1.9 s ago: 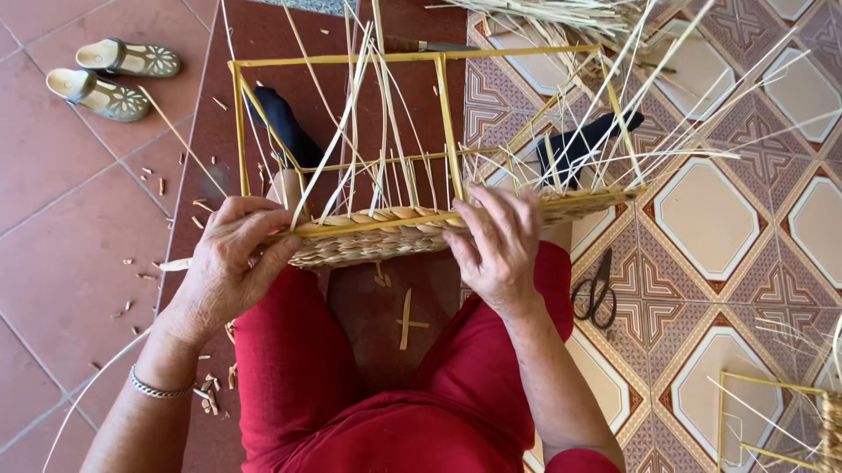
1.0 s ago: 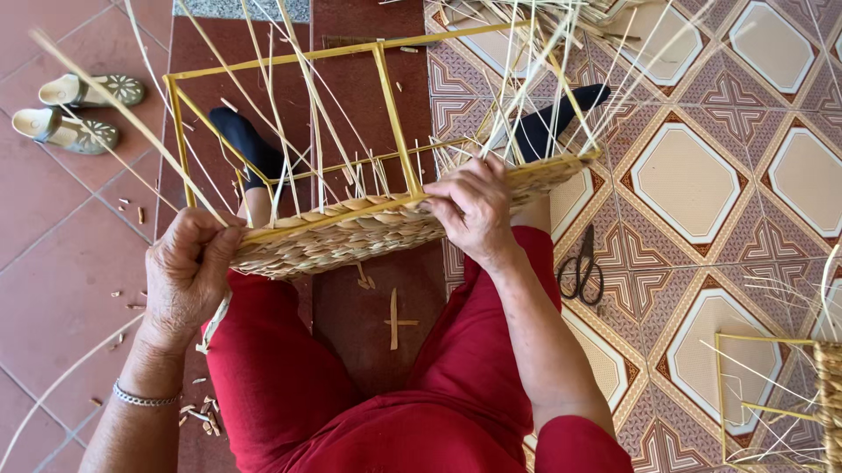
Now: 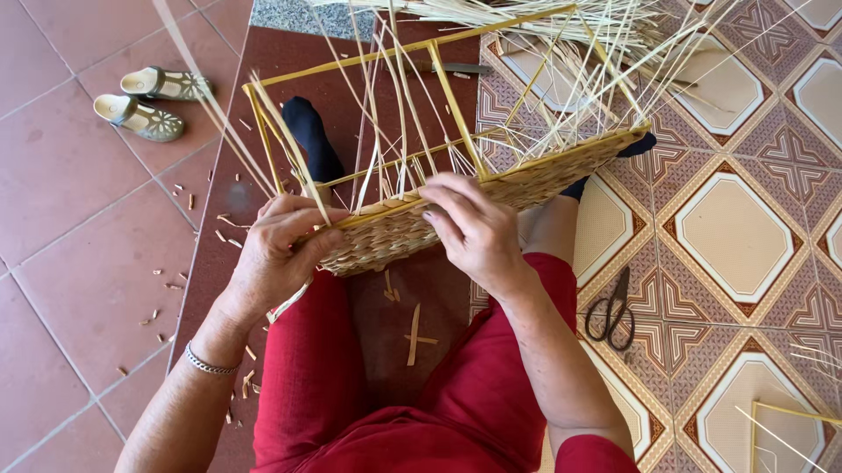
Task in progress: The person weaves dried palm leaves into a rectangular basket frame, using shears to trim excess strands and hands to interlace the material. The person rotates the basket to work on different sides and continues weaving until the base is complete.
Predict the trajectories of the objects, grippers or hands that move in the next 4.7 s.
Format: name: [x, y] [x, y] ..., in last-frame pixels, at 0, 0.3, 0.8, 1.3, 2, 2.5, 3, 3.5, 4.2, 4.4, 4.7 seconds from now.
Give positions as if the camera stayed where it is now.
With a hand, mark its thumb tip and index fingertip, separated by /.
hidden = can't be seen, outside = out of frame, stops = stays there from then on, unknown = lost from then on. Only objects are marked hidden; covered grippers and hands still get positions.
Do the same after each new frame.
rectangular woven basket with yellow frame: [450, 158] [451, 157] [446, 158] [448, 150] [452, 151] [427, 144] [421, 147] [429, 140] [417, 137] [409, 138] [425, 132]
long thick dried palm strand: hidden hidden hidden hidden hidden [227, 316] [227, 316] [227, 316] [267, 382] [313, 403] [308, 378]
short flat dried palm strand: [296, 151] [302, 149] [300, 126] [309, 123] [312, 132] [270, 270] [276, 250] [327, 302] [385, 280] [330, 305] [253, 246]
left hand: [340, 238]/[342, 214] [344, 241]/[344, 220] [344, 240]/[341, 219] [361, 236]/[349, 215] [352, 213]/[351, 212] [290, 259]/[264, 241] [260, 256]/[251, 250] [317, 367]/[321, 348] [352, 346]/[354, 328] [350, 332]/[343, 315] [338, 272]/[292, 249]
right hand: [425, 211]/[428, 189] [419, 206]/[420, 165] [414, 210]/[421, 181] [392, 220]/[392, 196] [374, 223]/[376, 216] [381, 209]/[378, 199] [376, 246]/[368, 240] [356, 253]/[351, 257] [365, 255]/[355, 241] [351, 266]/[337, 253] [331, 271]/[341, 253]

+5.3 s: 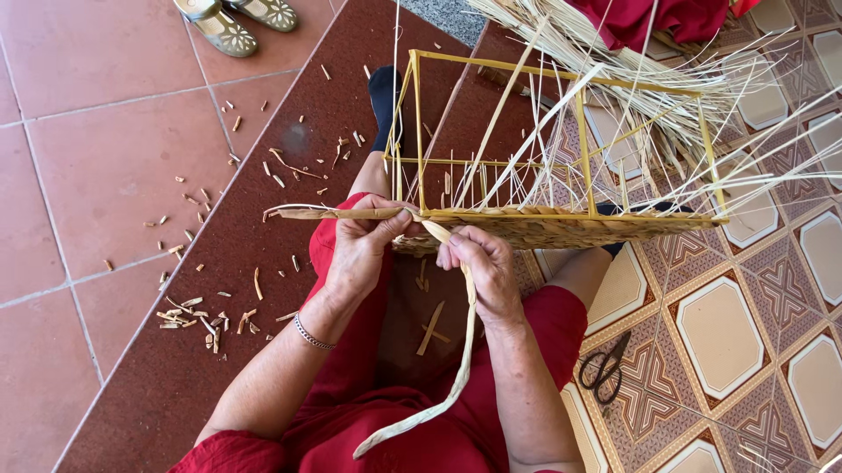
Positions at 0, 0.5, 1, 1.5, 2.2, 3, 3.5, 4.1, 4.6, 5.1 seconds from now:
rectangular woven basket with yellow frame: [555, 171] [550, 174] [561, 171] [575, 185] [600, 194] [578, 189] [575, 193] [570, 191] [569, 184] [553, 187]
long thick dried palm strand: [466, 355] [481, 347] [299, 220] [355, 116] [556, 123] [454, 219] [485, 225] [510, 212] [503, 220] [425, 276]
short flat dried palm strand: [335, 213] [363, 198] [376, 210] [337, 226] [364, 229] [407, 234] stops
left hand: [404, 214]/[407, 211] [403, 239]/[390, 234] [425, 210]/[422, 205] [433, 218]/[448, 196] [434, 164]/[445, 127] [428, 198]/[434, 187] [436, 209]/[442, 194] [445, 212]/[450, 201] [450, 198]/[452, 196] [425, 222]/[449, 206]
right hand: [456, 240]/[452, 264] [467, 245]/[449, 261] [463, 241]/[454, 235] [441, 203]/[452, 172] [503, 195]/[491, 199] [439, 255]/[448, 234] [440, 250]/[446, 228] [438, 232]/[450, 221] [434, 260]/[439, 259] [416, 311]/[419, 302]

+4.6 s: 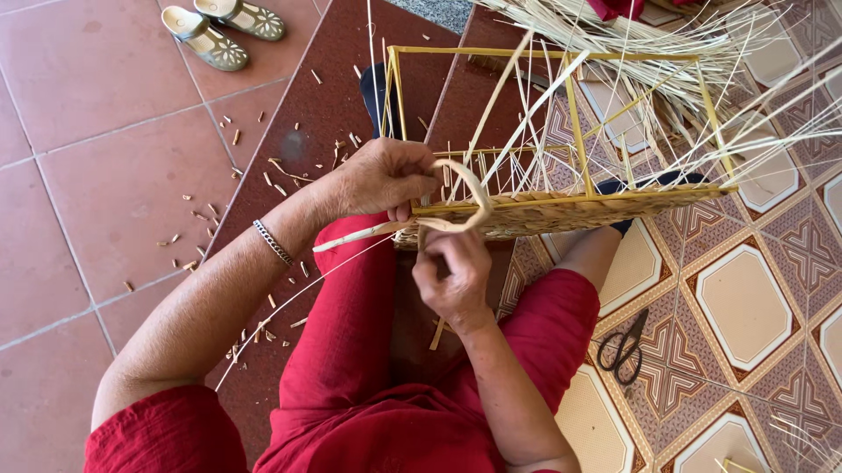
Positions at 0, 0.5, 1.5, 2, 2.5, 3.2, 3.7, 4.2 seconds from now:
rectangular woven basket with yellow frame: [555, 155] [545, 161] [547, 127] [553, 92] [551, 100] [557, 116] [557, 124] [578, 141]
long thick dried palm strand: [482, 204] [422, 270] [456, 267] [453, 234] [437, 206] [461, 246] [501, 262] [436, 278]
short flat dried palm strand: [358, 235] [358, 235] [358, 235] [358, 235] [358, 235] [397, 151] [402, 159] [434, 195]
left hand: [434, 187]/[436, 185] [412, 216]/[434, 196] [409, 184]/[413, 171] [424, 199]/[426, 196] [416, 199]/[414, 196] [404, 193]/[417, 166] [406, 189]/[418, 168] [414, 223]/[440, 214]
right hand: [428, 252]/[432, 251] [426, 304]/[428, 296] [451, 265]/[453, 276] [443, 197]/[443, 191] [447, 196]/[444, 200] [460, 244]/[452, 231] [509, 268]/[503, 251] [441, 304]/[449, 303]

